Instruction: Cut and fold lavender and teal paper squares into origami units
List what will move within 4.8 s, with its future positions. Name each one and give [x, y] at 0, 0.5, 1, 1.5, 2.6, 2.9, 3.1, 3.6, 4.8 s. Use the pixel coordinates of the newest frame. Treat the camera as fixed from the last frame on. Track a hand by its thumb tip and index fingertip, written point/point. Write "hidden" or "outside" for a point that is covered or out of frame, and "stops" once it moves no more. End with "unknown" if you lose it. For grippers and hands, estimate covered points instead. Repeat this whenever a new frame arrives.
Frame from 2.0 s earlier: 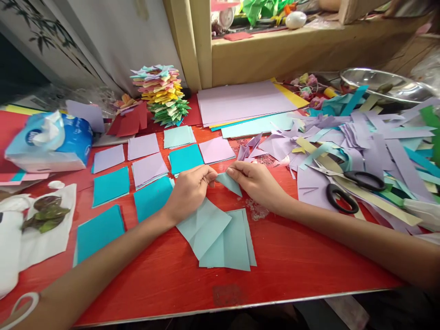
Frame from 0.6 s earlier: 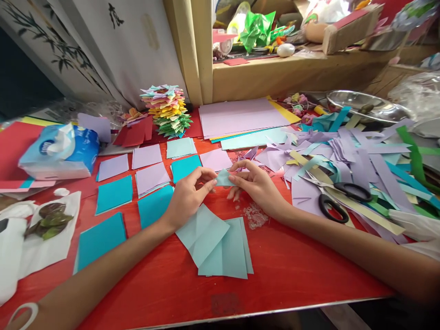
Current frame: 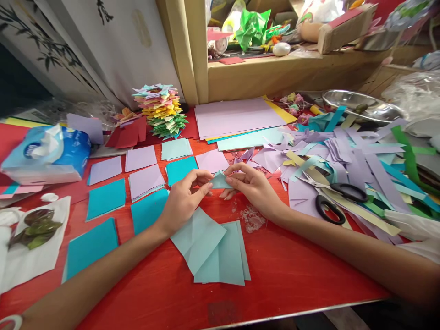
small light teal folded origami unit: [220, 181] [219, 185] [218, 184] [216, 183] [215, 183] [216, 189] stops
left hand: [213, 184]/[213, 179] [214, 186]/[215, 184] [212, 185]/[215, 183] [212, 186]/[216, 183] [213, 189]/[214, 171] [217, 190]/[216, 186] [216, 187]/[213, 187] [213, 182]/[209, 185] [214, 186]/[210, 190]
right hand: [227, 179]/[228, 177] [226, 181]/[217, 180] [225, 180]/[220, 179] [223, 183]/[221, 182] [220, 184]/[223, 189] [217, 189]/[221, 199] [218, 190]/[221, 199] [219, 184]/[218, 193] [221, 188]/[219, 194]

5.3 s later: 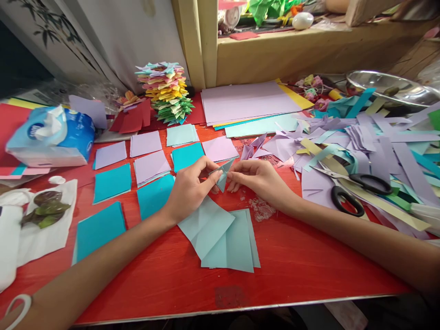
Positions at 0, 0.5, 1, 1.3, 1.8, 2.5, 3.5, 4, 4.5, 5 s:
left hand: [223, 173]/[220, 177] [222, 171]/[218, 175] [222, 171]/[219, 175] [222, 171]/[218, 174] [224, 173]/[220, 175] [225, 175]/[229, 157] [228, 183]/[239, 164] [225, 175]/[223, 168] [227, 176]/[225, 165] [215, 167]/[223, 180]
right hand: [229, 173]/[228, 182] [233, 172]/[233, 180] [230, 171]/[227, 178] [230, 172]/[227, 179] [230, 175]/[230, 181] [230, 172]/[229, 182] [231, 177]/[222, 181] [232, 171]/[227, 173] [229, 173]/[228, 183] [226, 179]/[231, 185]

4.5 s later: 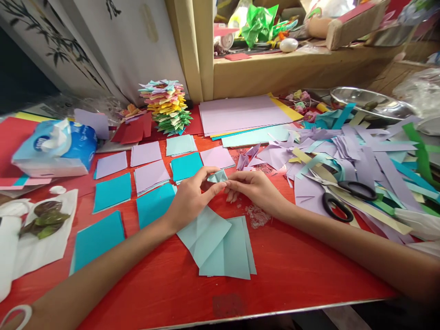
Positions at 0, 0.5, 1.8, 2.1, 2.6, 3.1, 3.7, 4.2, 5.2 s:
small light teal folded origami unit: [218, 177] [219, 179] [219, 185] [218, 188] [218, 183] [214, 183] [220, 184] [224, 180] [227, 173]
creased light teal paper square: [206, 235] [206, 235] [206, 235] [206, 235] [206, 235] [206, 235] [206, 235] [206, 235] [209, 220]
left hand: [223, 185]/[221, 175] [212, 177]/[220, 188] [222, 185]/[220, 190] [225, 190]/[222, 192] [221, 184]/[219, 189] [220, 182]/[222, 186] [217, 181]/[222, 188] [215, 202]/[216, 190] [208, 205]/[209, 201]
right hand: [225, 182]/[225, 192] [222, 188]/[227, 193] [222, 191]/[227, 200] [226, 192]/[229, 198] [224, 191]/[230, 198] [223, 191]/[229, 199] [226, 185]/[234, 195] [230, 171]/[247, 185] [218, 211]/[226, 209]

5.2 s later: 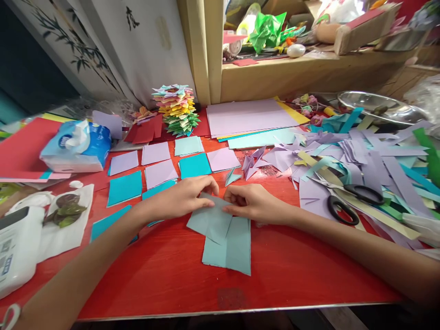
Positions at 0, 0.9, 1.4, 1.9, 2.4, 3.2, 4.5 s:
creased light teal paper square: [216, 216] [234, 193] [235, 194] [236, 193] [237, 194] [235, 198] [233, 193]
left hand: [215, 202]/[216, 199] [226, 194]/[232, 182] [227, 193]/[234, 182] [227, 194]/[229, 189] [228, 196]/[229, 195] [226, 187]/[228, 184] [228, 187]/[231, 169]
right hand: [225, 209]/[232, 207] [238, 175]/[232, 184] [237, 175]/[234, 185] [236, 178]/[234, 185] [233, 185]/[223, 175] [228, 196]/[221, 177] [230, 190]/[225, 183]

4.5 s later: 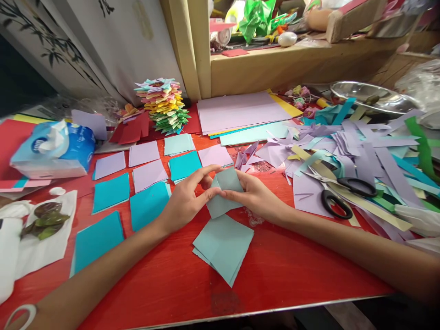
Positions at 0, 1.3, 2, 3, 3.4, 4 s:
creased light teal paper square: [224, 193] [229, 186] [223, 199] [221, 200] stops
left hand: [219, 187]/[221, 168] [221, 186]/[212, 197] [214, 182]/[215, 191] stops
right hand: [221, 191]/[216, 183] [228, 184]/[225, 180] [228, 183]/[212, 173] [223, 183]/[209, 179] [222, 185]/[216, 197] [221, 187]/[221, 203]

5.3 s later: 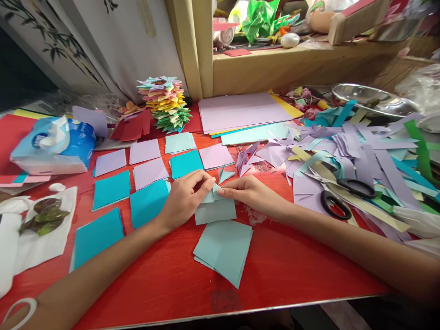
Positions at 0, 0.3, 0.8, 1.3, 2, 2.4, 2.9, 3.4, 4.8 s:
creased light teal paper square: [216, 205] [220, 210] [224, 170] [224, 179] [224, 189] [223, 192] [222, 193] [223, 194] [223, 197]
left hand: [215, 179]/[212, 192] [221, 186]/[214, 195] [212, 174]/[207, 178] [219, 183]/[212, 190] [216, 178]/[213, 192] [216, 179]/[214, 191] [218, 181]/[216, 191] stops
right hand: [218, 192]/[235, 206] [218, 192]/[229, 206] [224, 181]/[222, 179] [222, 189]/[220, 189] [231, 179]/[216, 170] [227, 181]/[213, 177] [225, 183]/[211, 175] [225, 180]/[210, 179] [222, 188]/[212, 178]

